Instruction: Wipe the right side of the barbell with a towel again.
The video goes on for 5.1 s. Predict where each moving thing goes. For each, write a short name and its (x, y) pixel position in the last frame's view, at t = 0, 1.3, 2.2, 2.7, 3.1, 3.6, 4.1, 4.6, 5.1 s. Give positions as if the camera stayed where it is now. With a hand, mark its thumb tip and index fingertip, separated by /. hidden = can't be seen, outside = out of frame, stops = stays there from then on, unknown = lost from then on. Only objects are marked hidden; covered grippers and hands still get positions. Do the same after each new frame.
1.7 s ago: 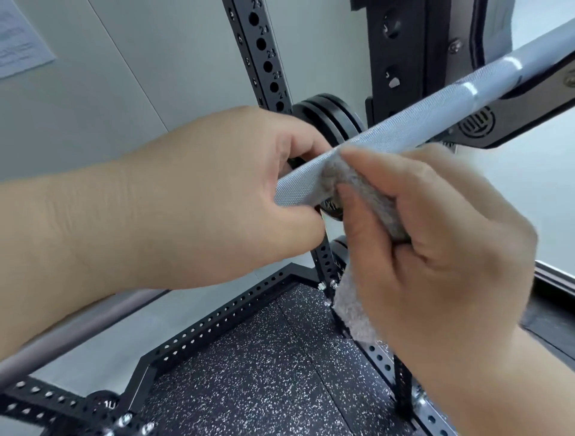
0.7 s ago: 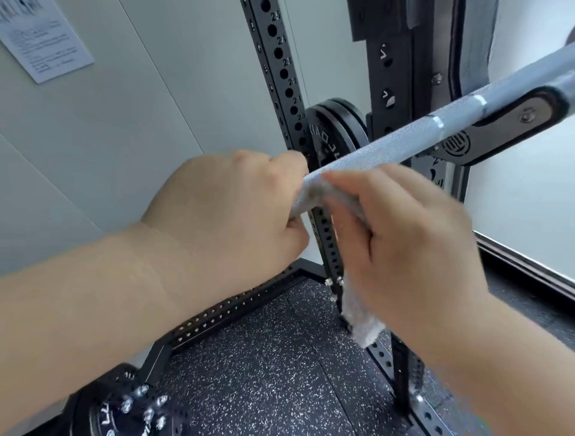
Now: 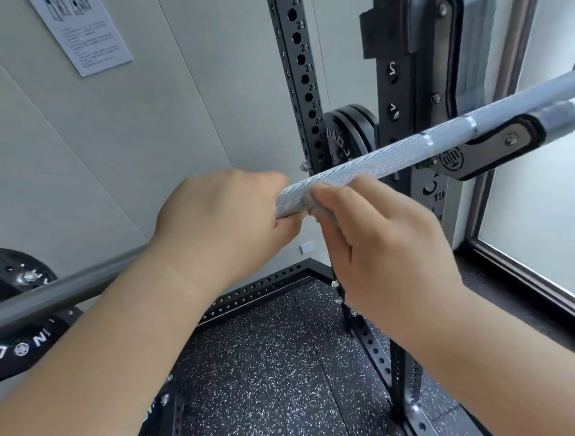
gray towel: (316, 206) (339, 210) (332, 205) (326, 208) (374, 295) (327, 207) (333, 203) (352, 193) (362, 187)
silver barbell: (296, 195) (298, 193) (288, 199) (289, 195) (300, 195) (294, 195) (295, 194) (306, 191) (312, 191)
left hand: (296, 195)/(260, 206) (308, 199)/(267, 211) (310, 196)/(272, 211) (321, 201)/(272, 218) (315, 205)/(260, 213) (303, 205)/(258, 209) (328, 197)/(268, 211) (322, 196)/(279, 210) (316, 209)/(277, 213)
right hand: (336, 201)/(328, 195) (340, 193)/(335, 191) (332, 192)/(327, 187) (335, 197)/(327, 191) (354, 181)/(347, 173) (335, 198)/(329, 187) (337, 187)/(331, 183) (350, 186)/(340, 182) (352, 174)/(347, 171)

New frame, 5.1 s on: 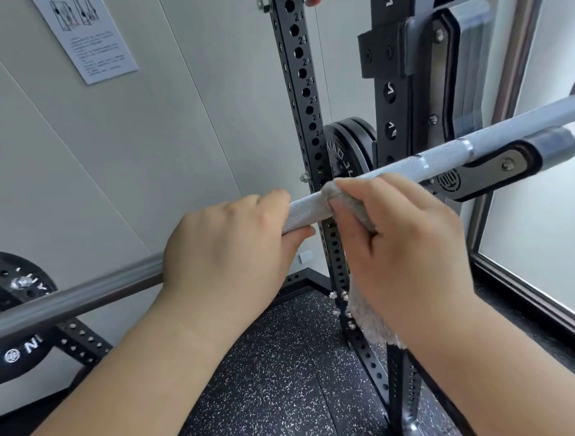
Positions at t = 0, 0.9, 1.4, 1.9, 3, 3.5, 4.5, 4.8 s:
gray towel: (356, 209) (336, 211) (359, 199) (390, 308) (400, 308) (376, 211) (411, 298) (411, 304)
silver barbell: (305, 210) (296, 210) (305, 211) (317, 201) (335, 194) (342, 194) (350, 189) (348, 192)
left hand: (310, 229)/(270, 232) (315, 229)/(290, 241) (310, 218)/(278, 225) (338, 207)/(292, 226) (350, 195)/(304, 216) (348, 198)/(310, 206) (353, 188)/(310, 216) (345, 201)/(308, 212)
right hand: (346, 196)/(342, 192) (334, 194)/(329, 196) (355, 185)/(348, 186) (368, 184)/(361, 180) (376, 203)/(371, 192) (378, 196)/(373, 195) (395, 179)/(386, 176) (394, 181)/(387, 178)

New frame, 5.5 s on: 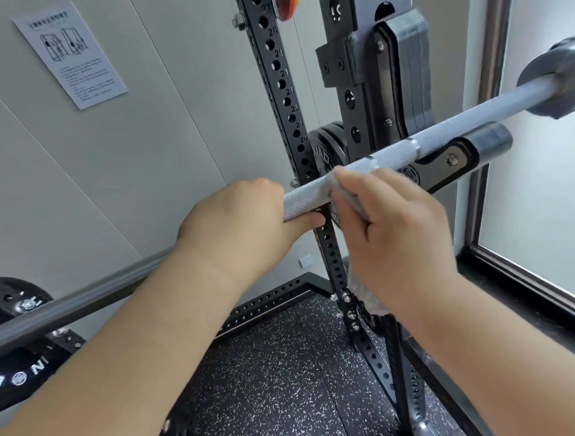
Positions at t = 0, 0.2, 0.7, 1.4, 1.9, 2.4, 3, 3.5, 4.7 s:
gray towel: (362, 292) (376, 294) (362, 306) (380, 293) (371, 301) (361, 306) (373, 304) (370, 291) (401, 281)
silver barbell: (305, 198) (302, 200) (295, 200) (313, 193) (308, 197) (302, 201) (315, 190) (313, 193) (335, 184)
left hand: (327, 211)/(270, 225) (326, 212)/(271, 230) (326, 211)/(269, 228) (291, 203)/(268, 212) (306, 208)/(274, 225) (310, 207)/(275, 225) (282, 229)/(283, 210) (324, 197)/(284, 215) (328, 187)/(299, 201)
right hand: (345, 182)/(339, 180) (347, 180)/(339, 172) (328, 196)/(323, 190) (360, 181)/(353, 173) (345, 186)/(341, 177) (333, 199)/(326, 189) (344, 201)/(335, 183) (349, 195)/(342, 180) (381, 182)/(376, 165)

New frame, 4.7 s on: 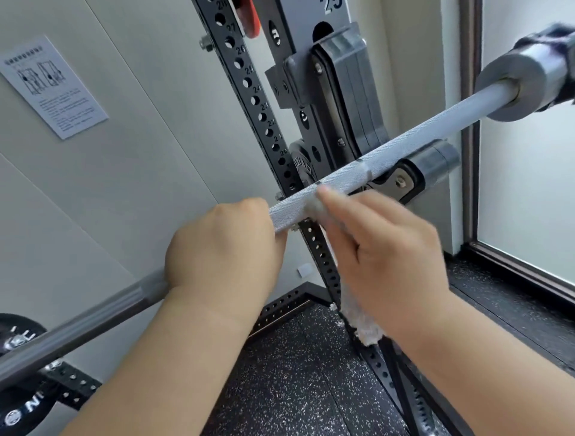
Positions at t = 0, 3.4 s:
gray towel: (358, 315) (394, 241)
silver barbell: (288, 211) (310, 198)
left hand: (283, 214)/(251, 233) (294, 197)/(276, 226)
right hand: (330, 209)/(325, 190) (344, 160)/(335, 169)

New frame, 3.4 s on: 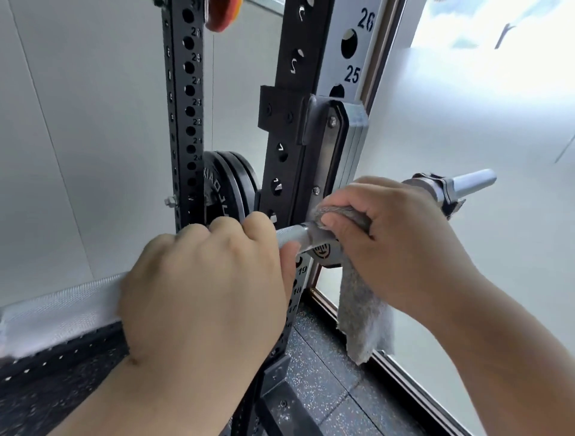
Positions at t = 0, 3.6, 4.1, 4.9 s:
gray towel: (362, 301) (315, 330) (325, 326) (324, 318)
silver barbell: (289, 236) hidden hidden (301, 233)
right hand: (331, 212)/(321, 217) (335, 244)/(338, 256) (344, 237)/(349, 250) (336, 241)/(346, 246)

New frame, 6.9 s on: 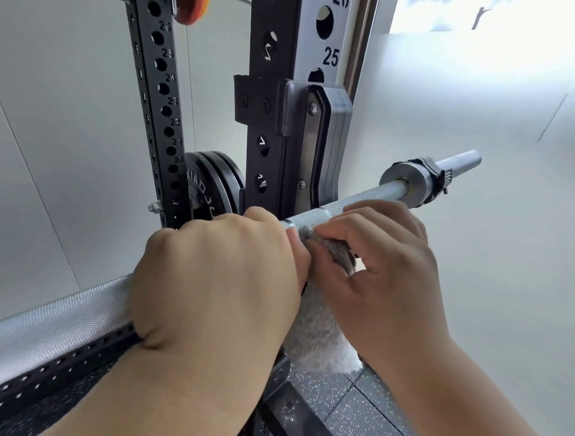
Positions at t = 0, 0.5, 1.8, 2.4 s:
gray towel: (316, 328) (340, 287) (403, 255) (406, 249)
silver barbell: (293, 231) (294, 232) (317, 220) (312, 224)
right hand: (322, 234)/(327, 244) (342, 186)/(345, 198) (349, 187)/(348, 192) (324, 186)/(336, 191)

